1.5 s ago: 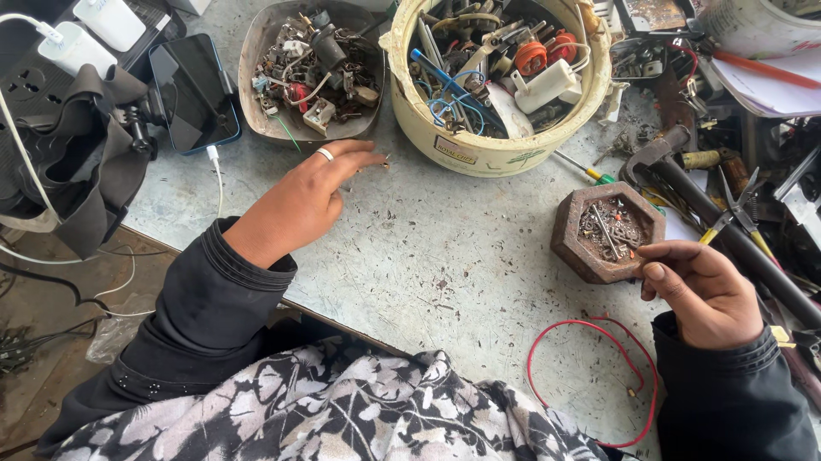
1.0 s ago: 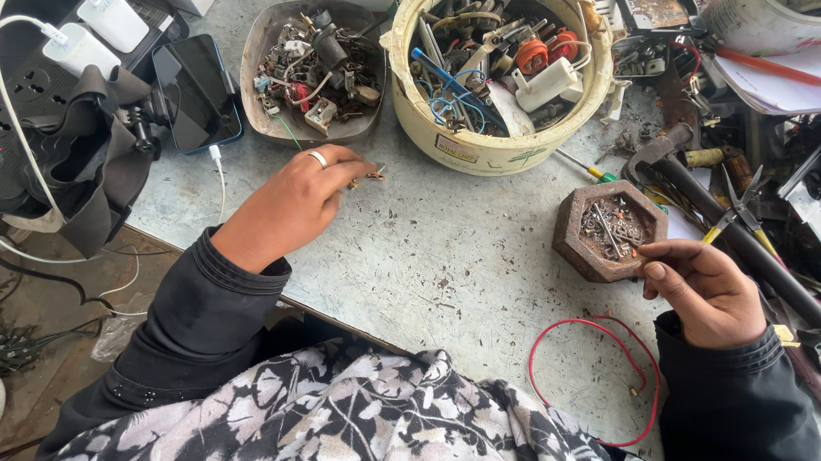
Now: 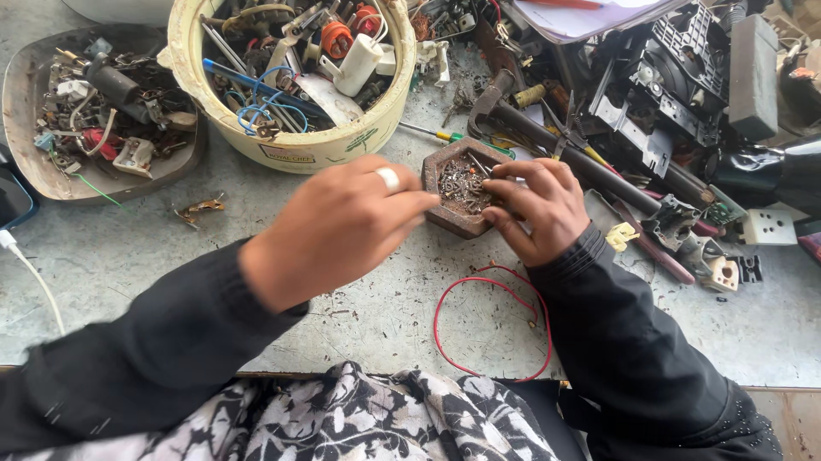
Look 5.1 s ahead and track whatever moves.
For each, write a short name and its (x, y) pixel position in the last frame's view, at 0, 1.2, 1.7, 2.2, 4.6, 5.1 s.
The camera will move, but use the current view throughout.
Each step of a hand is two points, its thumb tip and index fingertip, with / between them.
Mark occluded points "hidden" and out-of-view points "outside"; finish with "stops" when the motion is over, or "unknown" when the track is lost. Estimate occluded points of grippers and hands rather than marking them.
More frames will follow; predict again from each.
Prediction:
small brass metal contact piece: (200, 209) (200, 209) (191, 198) (183, 191) (201, 211) hidden
left hand: (414, 221)/(424, 201) (183, 231)/(183, 219) (187, 218)/(181, 183) (178, 213)/(189, 190) (177, 227)/(179, 211) unknown
right hand: (487, 213)/(487, 184) (492, 210)/(490, 183) (496, 206)/(496, 180) (496, 208)/(494, 177) (483, 217)/(484, 179) (469, 218)/(470, 180)

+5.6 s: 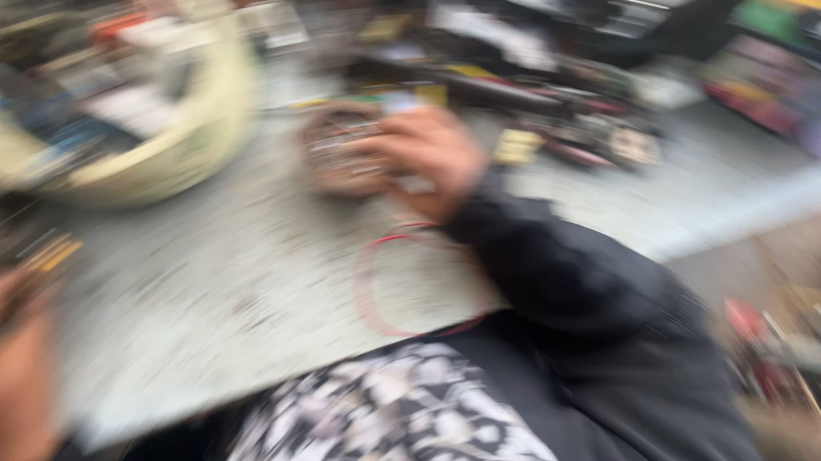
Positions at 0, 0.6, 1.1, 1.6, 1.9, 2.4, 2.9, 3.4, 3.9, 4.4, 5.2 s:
small brass metal contact piece: hidden (65, 252) hidden hidden hidden hidden hidden hidden hidden (50, 279) (50, 279)
right hand: (382, 180)/(358, 142) (390, 169)/(371, 136) (388, 170)/(375, 138) (389, 170)/(371, 137) (391, 170)/(374, 137) (381, 180)/(361, 144) (377, 186)/(356, 149) (389, 172)/(372, 140) (386, 173)/(372, 140) (387, 170)/(373, 140) (374, 185)/(358, 147)

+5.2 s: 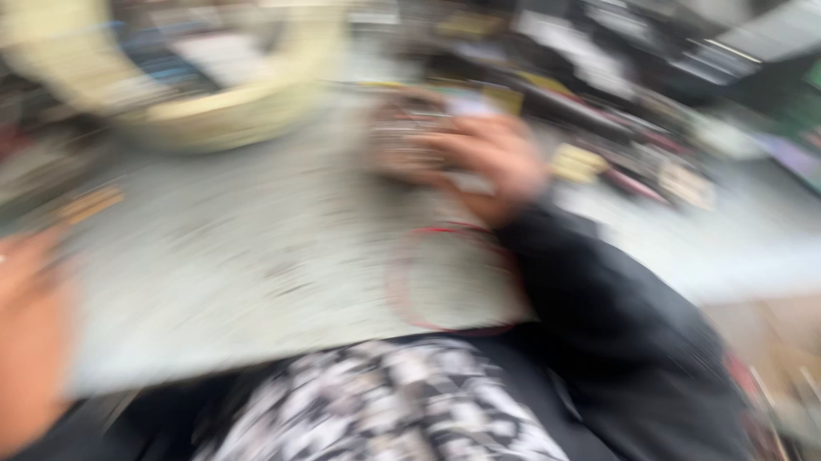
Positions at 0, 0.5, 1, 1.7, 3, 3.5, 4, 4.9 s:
small silver screw: hidden hidden hidden (49, 234) (34, 252) (135, 251) hidden hidden
right hand: (431, 180)/(427, 139) (422, 181)/(415, 141) (435, 167)/(427, 135) (251, 214)/(224, 187) (88, 92)/(85, 68) unknown

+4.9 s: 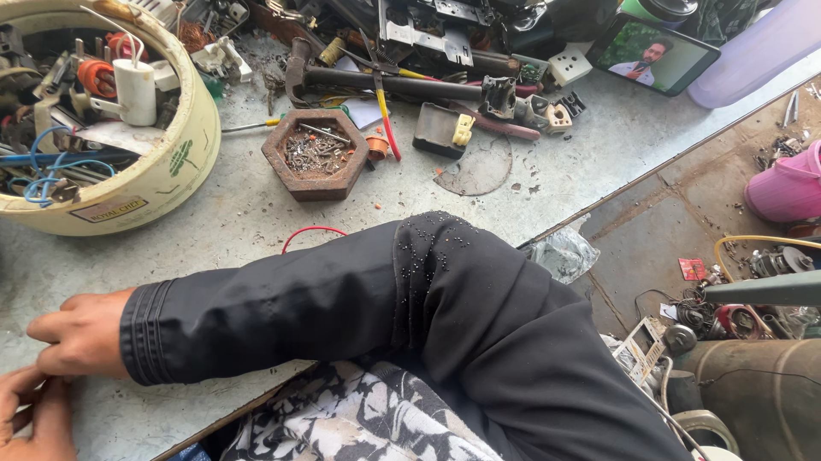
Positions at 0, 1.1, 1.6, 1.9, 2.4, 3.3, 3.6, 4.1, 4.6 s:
small brass metal contact piece: hidden (6, 375) (8, 374) outside outside outside outside outside outside
left hand: (61, 386)/(59, 382) (6, 387)/(13, 355) (18, 381)/(14, 348) (20, 377)/(7, 351) outside outside/(3, 353) outside outside outside
right hand: (73, 370)/(21, 370) (120, 294)/(98, 301) (144, 313)/(92, 342) (132, 304)/(72, 329) (131, 300)/(43, 321) (125, 322)/(76, 343) (138, 334)/(78, 359) (128, 309)/(65, 334) (46, 325)/(32, 310)

